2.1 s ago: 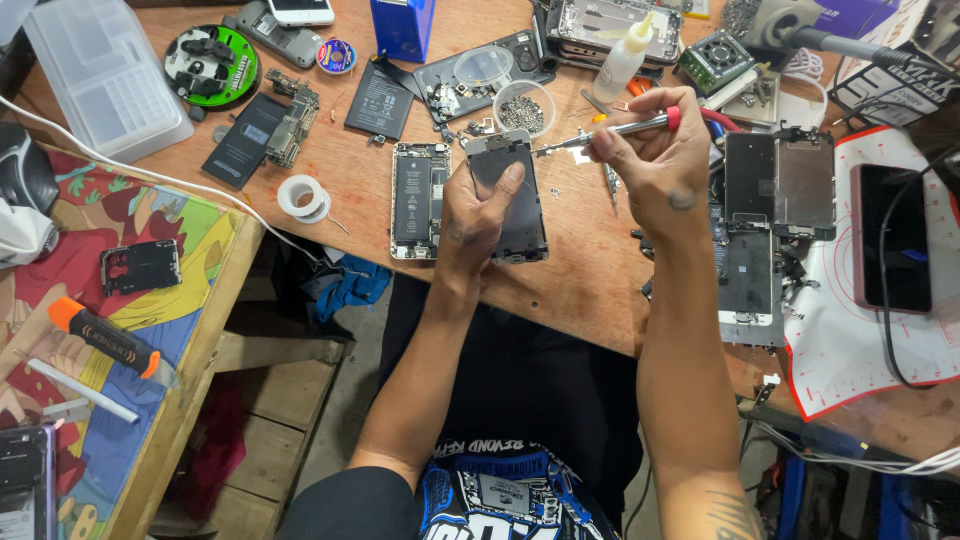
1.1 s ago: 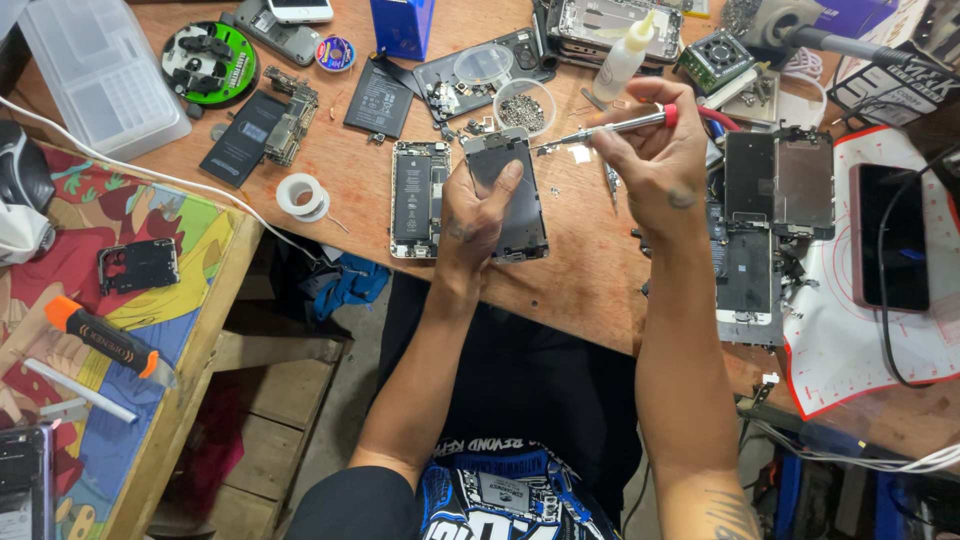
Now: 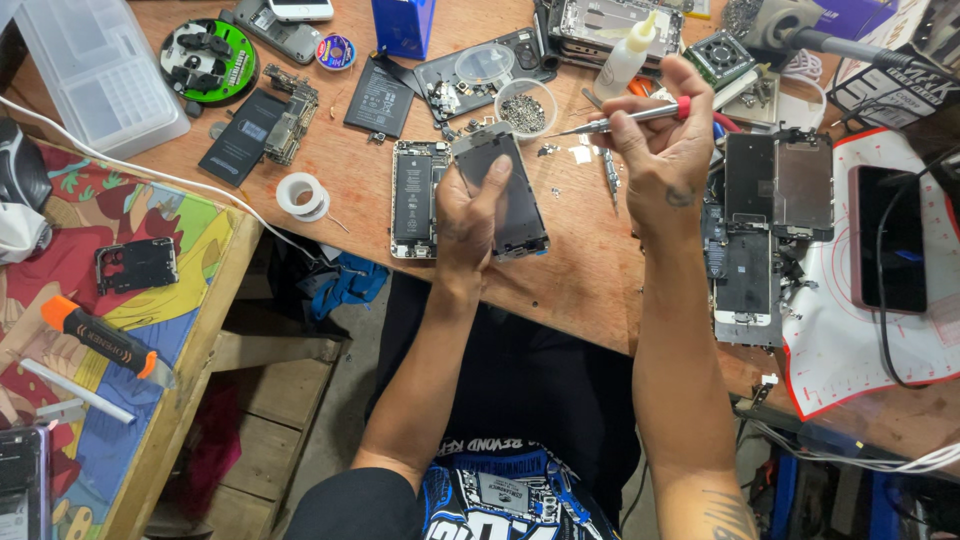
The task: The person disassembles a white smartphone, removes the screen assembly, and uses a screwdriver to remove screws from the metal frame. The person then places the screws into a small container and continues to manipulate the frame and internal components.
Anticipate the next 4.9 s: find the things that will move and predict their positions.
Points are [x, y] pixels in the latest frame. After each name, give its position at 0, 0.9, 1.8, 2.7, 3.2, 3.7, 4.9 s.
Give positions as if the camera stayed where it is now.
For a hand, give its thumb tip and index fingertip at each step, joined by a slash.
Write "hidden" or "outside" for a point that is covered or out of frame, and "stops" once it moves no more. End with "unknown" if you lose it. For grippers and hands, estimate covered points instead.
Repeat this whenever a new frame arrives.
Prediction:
white smartphone screen assembly with metal backplate: [499, 192] [423, 202] [407, 203] [469, 183] [509, 171] [499, 173] [497, 176]
silver precision screwdriver with red cap: [621, 120] [566, 188] [538, 220] [636, 100] [627, 135] [611, 141] [605, 140]
left hand: [503, 162]/[507, 158] [376, 176]/[406, 162] [364, 178]/[375, 156] [471, 170]/[468, 153] [525, 156]/[516, 128] [513, 158]/[509, 135] [512, 161]/[503, 139]
right hand: [615, 116]/[664, 64] [549, 200]/[548, 193] [541, 236]/[545, 228] [630, 80]/[603, 98] [616, 122]/[662, 102] [600, 128]/[644, 108] [578, 143]/[632, 112]

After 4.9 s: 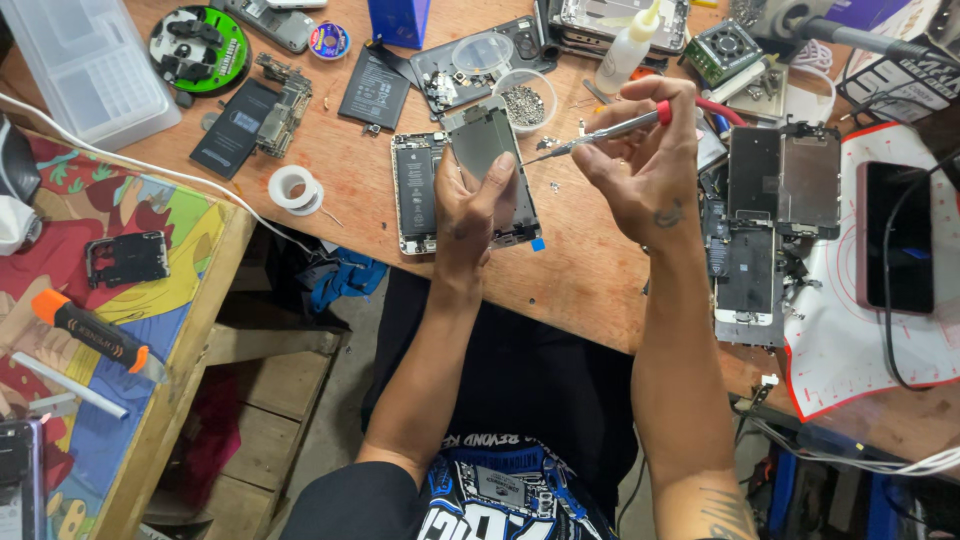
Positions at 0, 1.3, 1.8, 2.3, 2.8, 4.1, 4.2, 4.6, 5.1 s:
white smartphone screen assembly with metal backplate: [492, 171] [493, 170] [492, 171] [493, 169] [491, 166] [485, 205] [490, 210] [495, 193] [491, 185]
silver precision screwdriver with red cap: [603, 135] [603, 130] [605, 129] [587, 137] [562, 149] [619, 167] [615, 183] [627, 228] [606, 232]
left hand: [508, 156]/[499, 133] [510, 154]/[505, 134] [509, 157]/[504, 135] [511, 156]/[502, 133] [507, 152]/[489, 129] [487, 191]/[479, 165] [490, 184]/[480, 151] [508, 204]/[480, 142] [504, 198]/[475, 130]
right hand: [576, 138]/[631, 106] [577, 130]/[630, 77] [575, 136]/[634, 76] [561, 146]/[561, 139] [546, 162]/[548, 153] [634, 123]/[607, 146] [637, 154]/[612, 169] [626, 225]/[674, 205] [603, 225]/[649, 204]

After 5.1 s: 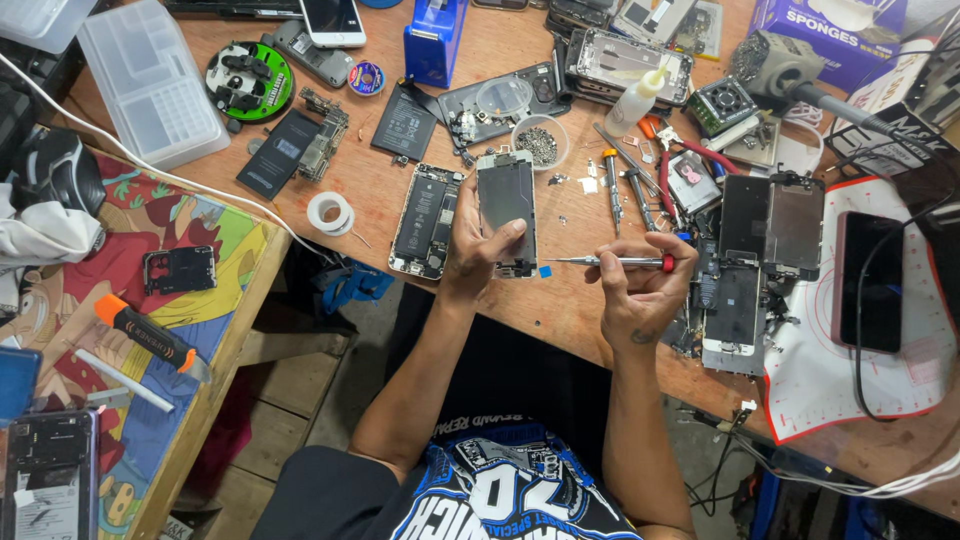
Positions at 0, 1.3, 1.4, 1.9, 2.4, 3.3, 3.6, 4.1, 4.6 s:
right hand: [609, 255]/[652, 238] [601, 253]/[640, 239] [601, 253]/[640, 239] [601, 252]/[638, 239] [604, 252]/[641, 237] [584, 257]/[627, 238] [584, 250]/[627, 230] [585, 254]/[630, 219] [584, 249]/[630, 212]

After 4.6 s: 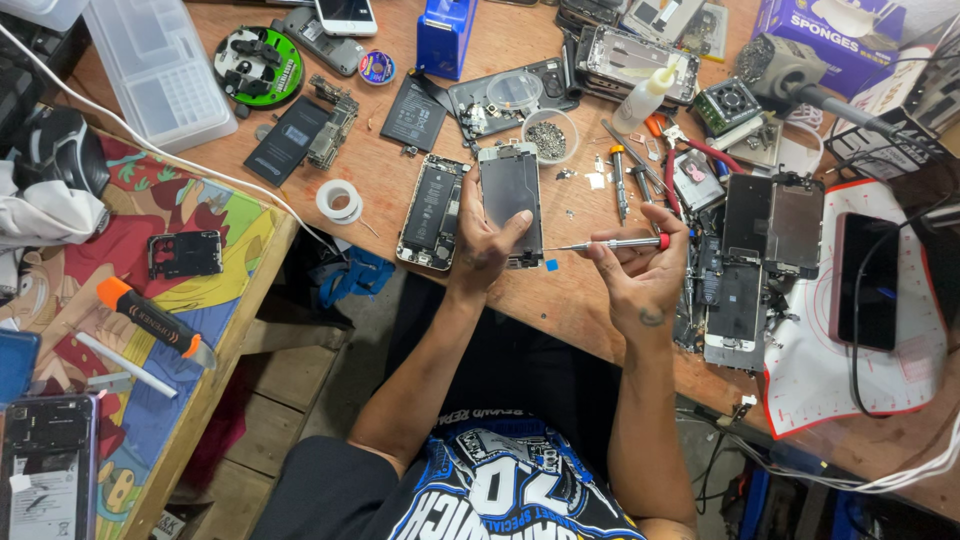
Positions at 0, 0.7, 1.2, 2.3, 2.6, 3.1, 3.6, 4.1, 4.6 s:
white smartphone screen assembly with metal backplate: [511, 204] [518, 195] [553, 138] [538, 182] [545, 199] [582, 254] [585, 265] stops
silver precision screwdriver with red cap: [612, 245] [648, 194] [623, 139] [615, 233] [625, 237] [650, 239] [660, 259] [586, 233] [582, 232]
left hand: [526, 217]/[500, 162] [517, 172]/[529, 180] [544, 110]/[545, 124] [510, 191]/[527, 163] [520, 218]/[528, 189] [555, 279]/[548, 210] [553, 292]/[555, 221] [553, 296]/[544, 225] [559, 297]/[546, 226]
right hand: [596, 244]/[642, 208] [626, 192]/[687, 155] [598, 142]/[650, 98] [570, 236]/[587, 219] [579, 245]/[597, 221] [622, 244]/[641, 227] [625, 237]/[624, 233] [568, 235]/[590, 196] [561, 238]/[580, 195]

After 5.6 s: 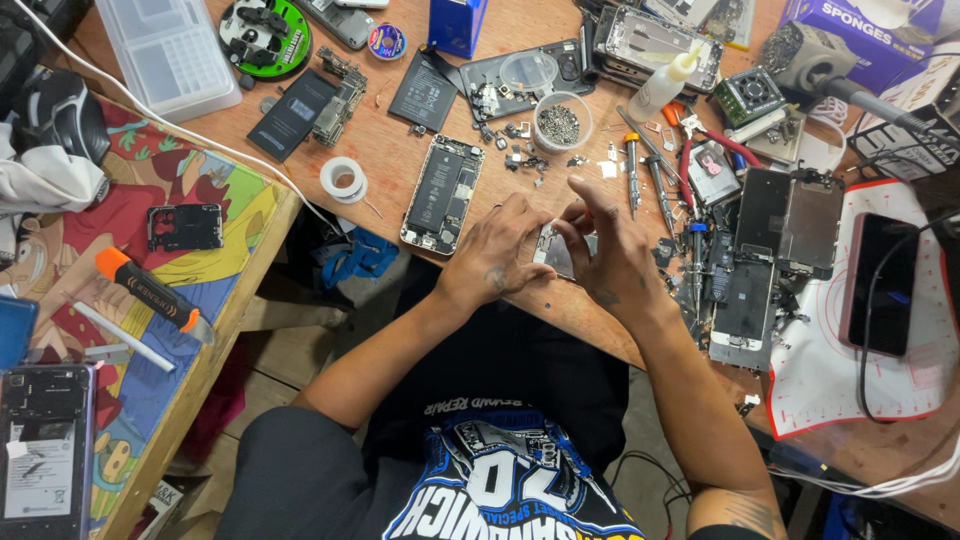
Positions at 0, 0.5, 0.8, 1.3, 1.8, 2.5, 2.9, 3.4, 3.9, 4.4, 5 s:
right hand: [556, 225]/[578, 176] [562, 228]/[581, 175] [564, 228]/[582, 177] [560, 227]/[581, 178] [560, 227]/[582, 179] [561, 231]/[571, 171] [563, 231]/[569, 181] [574, 224]/[586, 183] [556, 236]/[580, 188] [570, 227]/[591, 173] [574, 226]/[599, 174]

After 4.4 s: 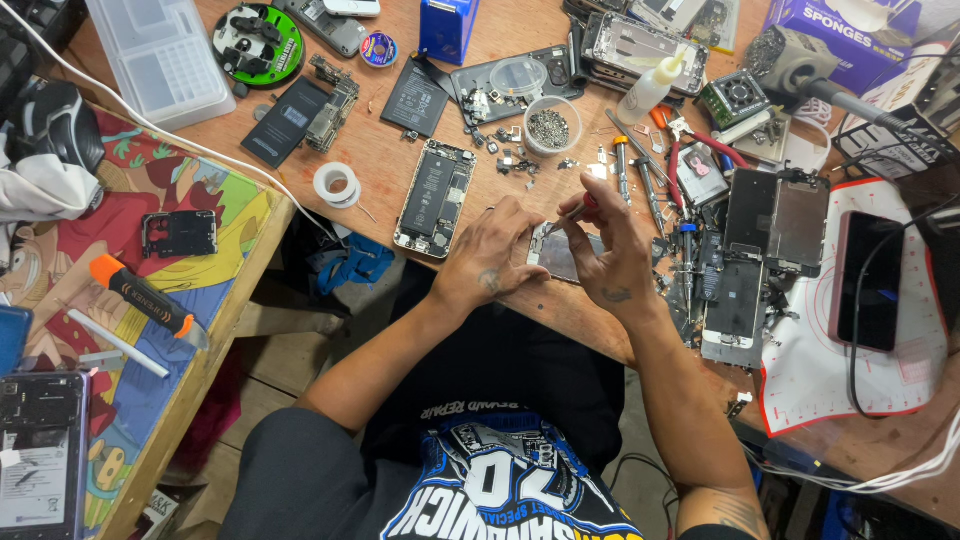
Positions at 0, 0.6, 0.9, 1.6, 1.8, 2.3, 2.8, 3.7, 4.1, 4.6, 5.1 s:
silver precision screwdriver with red cap: [571, 216] [575, 217] [574, 216] [582, 215] [588, 213] [604, 210] [604, 211] [566, 235] [558, 244] stops
left hand: [548, 283]/[540, 219] [546, 284]/[540, 217] [548, 285]/[541, 217] [547, 245]/[542, 231] [547, 238]/[540, 233] [556, 180]/[540, 181] [541, 145]/[546, 138] [552, 288]/[537, 221] stops
right hand: [563, 228]/[582, 175] [568, 227]/[591, 176] [566, 228]/[589, 177] [576, 222]/[609, 174] [581, 220]/[615, 173] [595, 214]/[638, 170] [595, 214]/[636, 169] [557, 241]/[575, 201] [547, 247]/[565, 210] [543, 249]/[569, 215] [547, 254]/[563, 218]

